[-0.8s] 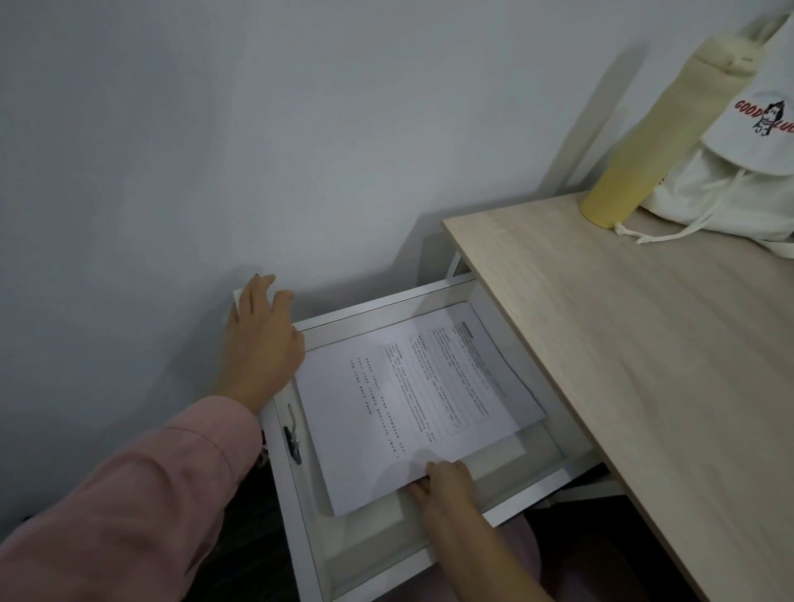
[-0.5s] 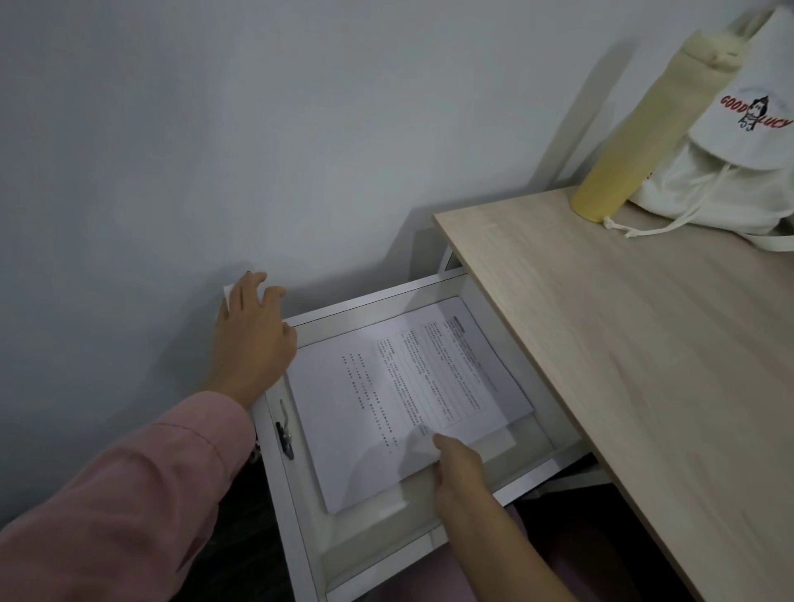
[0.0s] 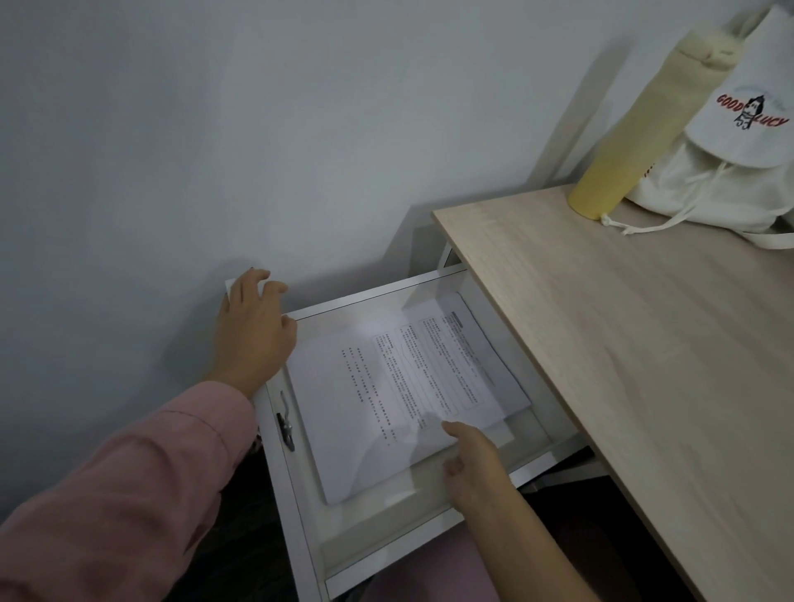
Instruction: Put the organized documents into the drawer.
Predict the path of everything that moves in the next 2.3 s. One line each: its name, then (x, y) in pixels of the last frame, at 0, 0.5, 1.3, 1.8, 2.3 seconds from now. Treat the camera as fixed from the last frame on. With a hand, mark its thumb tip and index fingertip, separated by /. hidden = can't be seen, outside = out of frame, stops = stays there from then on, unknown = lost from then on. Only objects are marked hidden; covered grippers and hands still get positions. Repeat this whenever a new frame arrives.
white desk drawer: (407, 422) (407, 422) (406, 422) (482, 407) (511, 403)
left hand: (279, 319)/(278, 290) (277, 317)/(278, 290) (322, 378)/(303, 364) (484, 340)/(441, 341) (545, 317)/(515, 309)
right hand: (434, 422)/(447, 427) (297, 511)/(317, 434) (508, 373)/(514, 330) (632, 414)/(618, 360) (607, 400)/(603, 369)

